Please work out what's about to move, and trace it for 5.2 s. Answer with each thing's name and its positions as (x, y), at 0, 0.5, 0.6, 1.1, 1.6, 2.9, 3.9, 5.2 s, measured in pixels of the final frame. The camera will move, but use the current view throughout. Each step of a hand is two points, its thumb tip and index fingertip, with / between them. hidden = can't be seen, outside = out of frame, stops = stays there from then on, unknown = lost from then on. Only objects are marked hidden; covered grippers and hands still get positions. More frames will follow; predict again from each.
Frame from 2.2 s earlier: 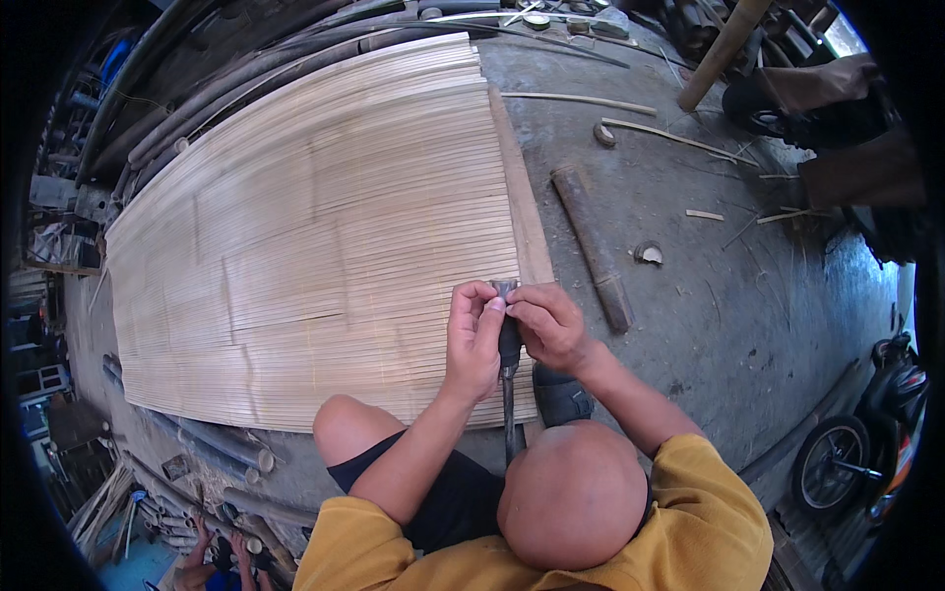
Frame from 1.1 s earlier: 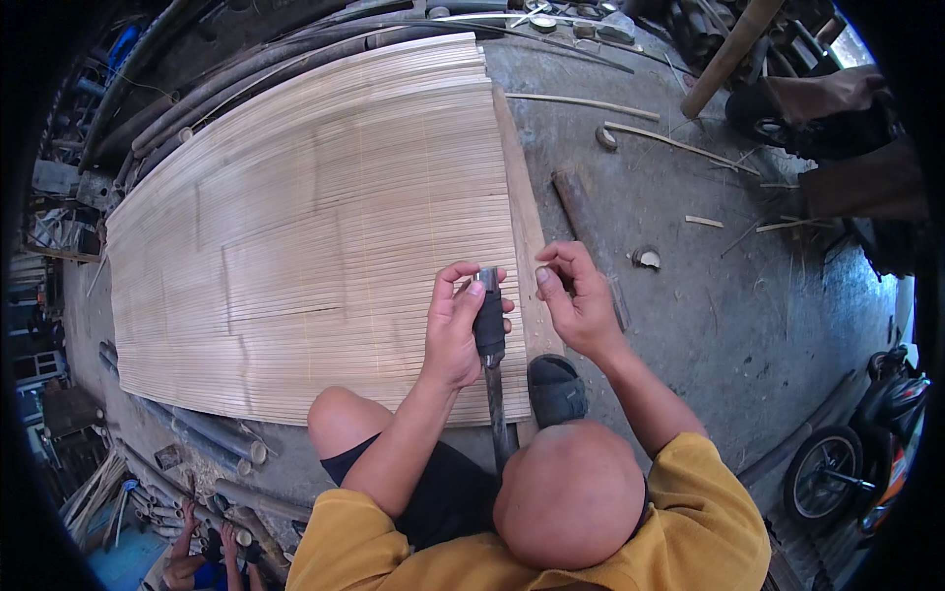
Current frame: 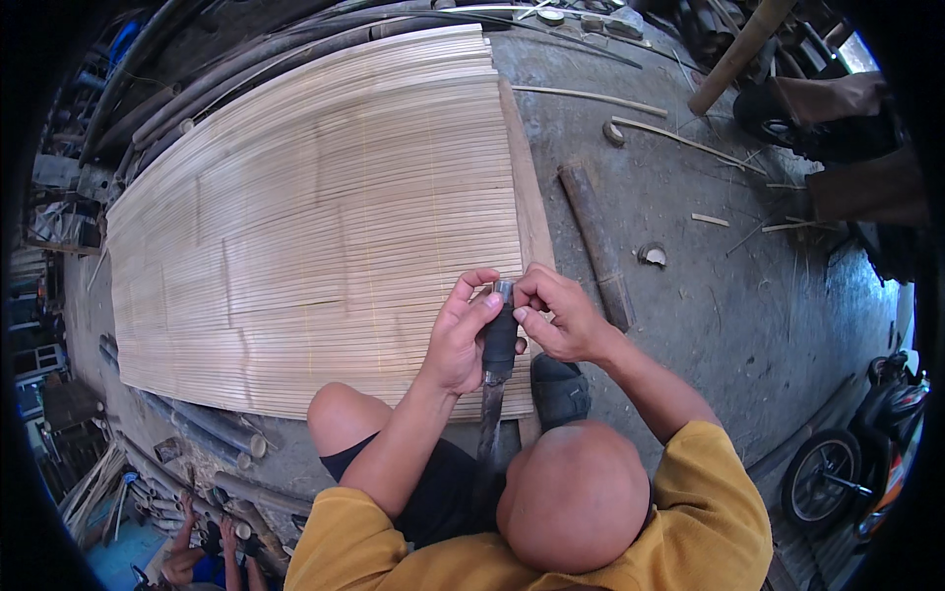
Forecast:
long knife with black handle: (495, 387) (496, 379) (495, 377) (498, 374) (498, 383) (499, 388) (491, 388) (548, 302)
left hand: (492, 295)/(496, 275) (494, 300)/(505, 286) (492, 302)/(504, 285) (498, 311)/(509, 275) (510, 314)/(516, 285) (497, 300)/(502, 287) (495, 302)/(506, 282) (617, 387)/(634, 353)
right hand: (518, 311)/(519, 301) (515, 298)/(518, 293) (516, 299)/(520, 292) (527, 310)/(525, 294) (525, 318)/(526, 303) (527, 324)/(527, 308) (523, 312)/(514, 279) (642, 306)/(588, 316)

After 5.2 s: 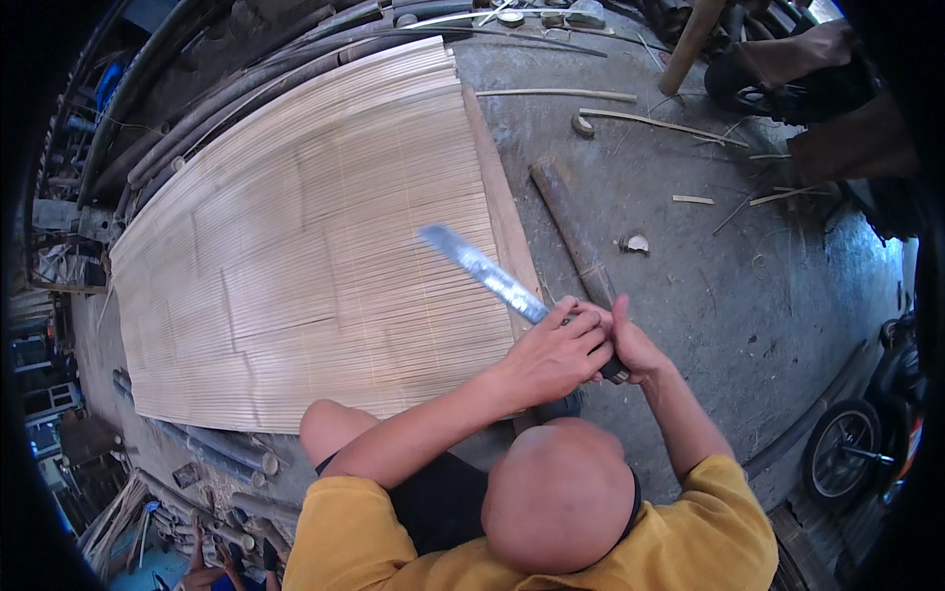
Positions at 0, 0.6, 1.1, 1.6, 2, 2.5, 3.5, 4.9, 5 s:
long knife with black handle: (520, 300) (502, 265) (477, 154) (484, 171) (480, 181) (486, 167) (484, 199) (494, 209) (476, 208)
short thick brown bamboo club: (573, 236) (573, 236) (573, 236) (567, 152) (690, 26) outside outside (503, 145) (479, 98)
left hand: (598, 379)/(611, 343) (520, 283)/(516, 271) (482, 155)/(474, 149) (487, 180)/(478, 169) (488, 187)/(481, 178) (499, 190)/(482, 175) (491, 206)/(481, 198) (497, 220)/(486, 209) (488, 220)/(478, 210)
right hand: (615, 294)/(564, 310) (543, 299)/(564, 257) (583, 306)/(610, 268) (573, 227)/(595, 194) (573, 58)/(620, 17) (519, 59)/outside outside (549, 172)/(553, 117) (533, 181)/(533, 123)

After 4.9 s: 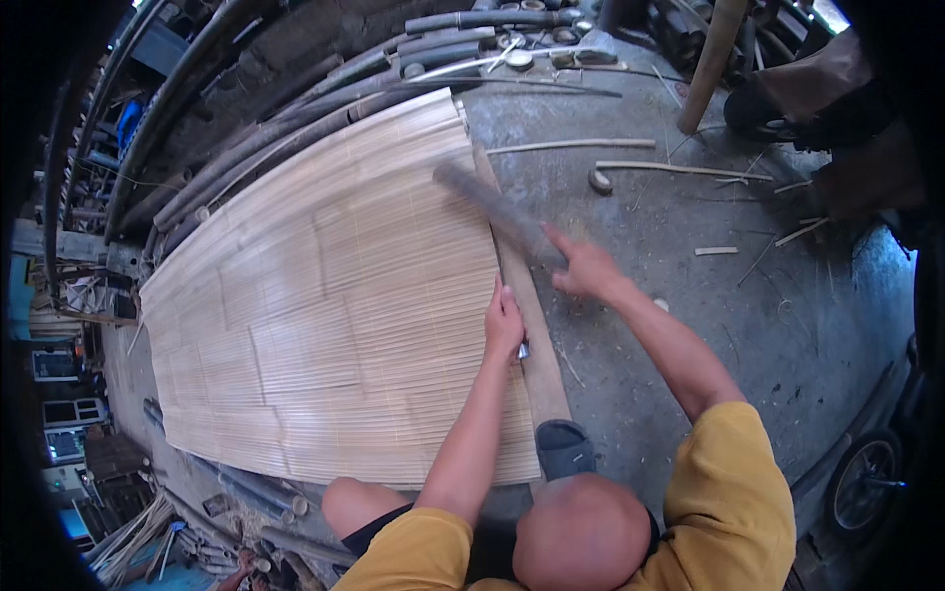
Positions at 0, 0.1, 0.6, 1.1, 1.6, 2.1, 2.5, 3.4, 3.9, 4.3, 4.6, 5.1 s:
long knife with black handle: (501, 276) (482, 276) (494, 286) (492, 278) (499, 292) (488, 286) (498, 308) (494, 316) (387, 371) (347, 391) (346, 381) (392, 361)
short thick brown bamboo club: (502, 216) (474, 166) (707, 54) (491, 125) (607, 178) (503, 78) (721, 118) (623, 123) (568, 257) (573, 279) stops
bamboo slat mat: (334, 303) (334, 303) (334, 303) (334, 303) (334, 303) (334, 303) (334, 303) (334, 303) (334, 303) (302, 331) (300, 329) (314, 318)
left hand: (503, 289)/(493, 274) (494, 290)/(485, 276) (503, 295)/(492, 281) (497, 289)/(489, 276) (510, 310)/(499, 294) (495, 303)/(488, 287) (506, 319)/(496, 302) (507, 331)/(496, 313) (387, 390)/(384, 362) (347, 412)/(346, 383) (337, 417)/(341, 384) (383, 388)/(387, 359)
right hand: (550, 244)/(551, 184) (533, 255)/(531, 189) (615, 129)/(664, 32) (530, 229)/(543, 144) (572, 262)/(587, 198) (547, 203)/(559, 101) (567, 248)/(616, 171) (592, 229)/(628, 143) (577, 314)/(597, 277) (447, 279)/(484, 252) (460, 303)/(461, 303) (505, 431)/(504, 430)

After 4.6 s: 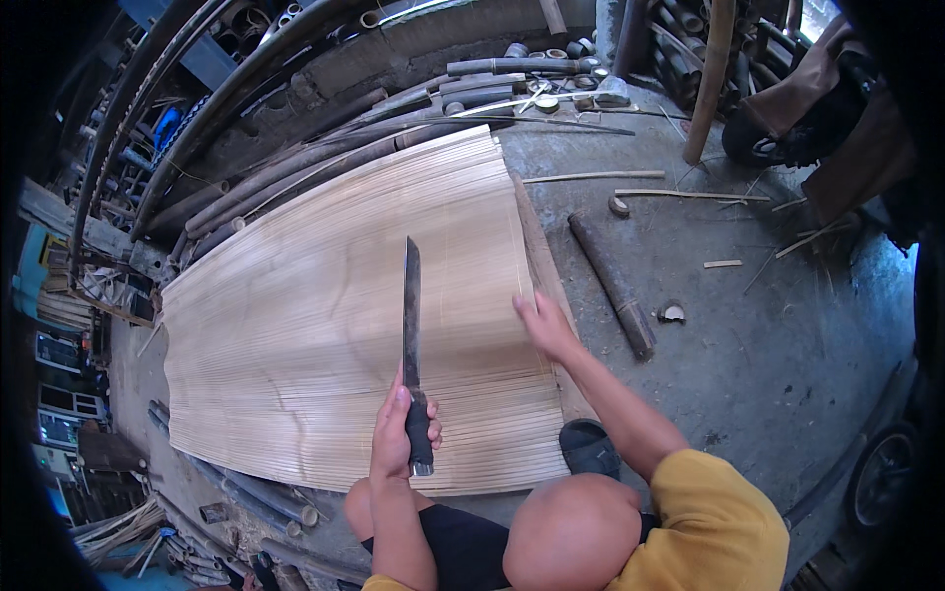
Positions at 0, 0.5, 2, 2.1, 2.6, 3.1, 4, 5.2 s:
long knife with black handle: (411, 355) (455, 343) (530, 253) (531, 253) (533, 262) (530, 255) (527, 264) (537, 274)
short thick brown bamboo club: (613, 285) (613, 285) (610, 257) (607, 254) (667, 65) (513, 90) (575, 59) (561, 201)
bamboo slat mat: (357, 318) (374, 306) (380, 291) stops
left hand: (400, 386)/(402, 361) (446, 364)/(447, 344) (534, 258)/(527, 253) (535, 260)/(529, 254) (536, 269)/(528, 262) (536, 267)/(525, 256) (541, 278)/(531, 268) (541, 280)/(541, 277)
right hand: (516, 302)/(514, 306) (549, 429)/(546, 432) (608, 324)/(634, 293) (607, 321)/(631, 292) (616, 112)/(637, 71) (555, 173)/(556, 110) (574, 102)/(589, 22) (592, 256)/(594, 209)

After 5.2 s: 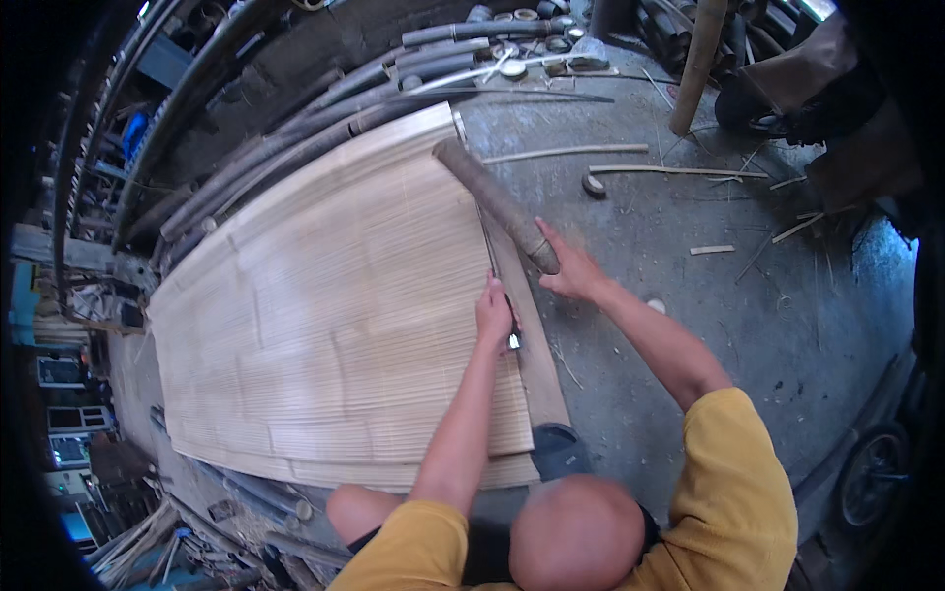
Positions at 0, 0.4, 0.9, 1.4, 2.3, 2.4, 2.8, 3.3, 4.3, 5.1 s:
long knife with black handle: (492, 269) (492, 269) (490, 281) (492, 273) (496, 286) (492, 293) (499, 298) (503, 298) (500, 318) (503, 318)
short thick brown bamboo club: (498, 205) (496, 52) (747, 109) (425, 66) (471, 83) (525, 63) (497, 224) (558, 75) (656, 88) (509, 93)
left hand: (495, 276)/(497, 270) (497, 278)/(492, 267) (501, 287)/(493, 276) (498, 288)/(485, 270) (506, 297)/(491, 282) (504, 306)/(494, 292) (500, 307)/(495, 292) (509, 306)/(498, 293) (510, 325)/(501, 312) (514, 334)/(497, 317)
right hand: (545, 256)/(547, 200) (508, 129)/(532, 24) (568, 179)/(631, 94) (483, 169)/(481, 55) (505, 186)/(524, 85) (526, 138)/(535, 15) (548, 291)/(537, 233) (543, 147)/(548, 30) (608, 105)/(620, 8) (524, 177)/(531, 64)

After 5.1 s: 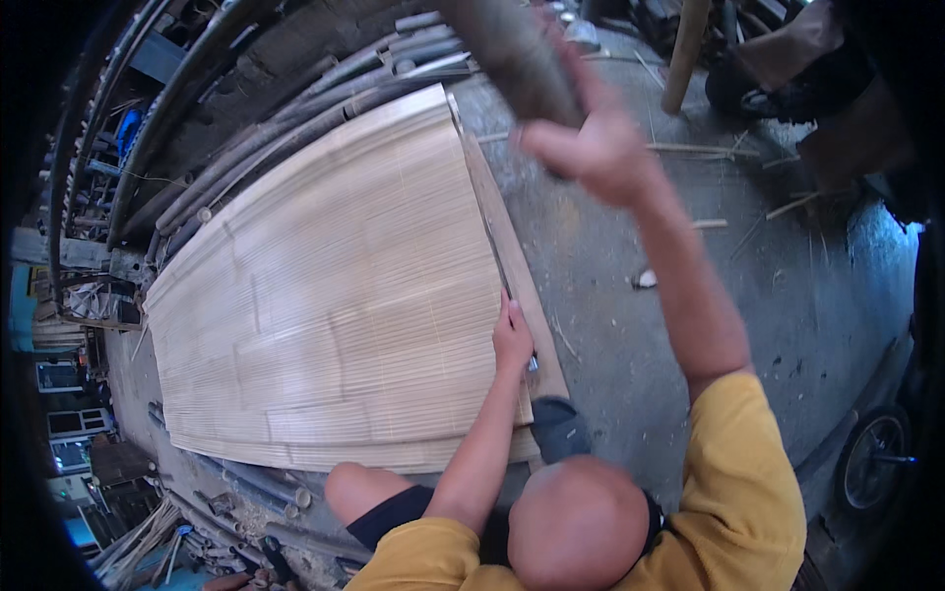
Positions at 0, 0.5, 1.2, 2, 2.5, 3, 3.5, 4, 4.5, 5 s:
long knife with black handle: (508, 293) (506, 302) (512, 317) (513, 316) (514, 325) (515, 334) (513, 337) (519, 346) (509, 337) (401, 336)
short thick brown bamboo club: (517, 59) (492, 223) (740, 81) (547, 96) (499, 243) (622, 101) (489, 247) (633, 135) (552, 261) (584, 268)
left hand: (518, 308)/(501, 293) (513, 314)/(503, 301) (518, 325)/(509, 311) (522, 328)/(511, 313) (521, 338)/(511, 323) (525, 344)/(515, 329) (522, 349)/(512, 334) (529, 357)/(518, 341) (502, 349)/(508, 342) (388, 353)/(407, 344)
right hand: (531, 133)/(537, 35) (558, 295)/(546, 231) (702, 120)/(718, 7) (571, 204)/(578, 104) (563, 310)/(557, 255) (604, 184)/(620, 79) (561, 321)/(559, 262) (596, 265)/(625, 173) (577, 341)/(596, 290) (472, 299)/(490, 254)

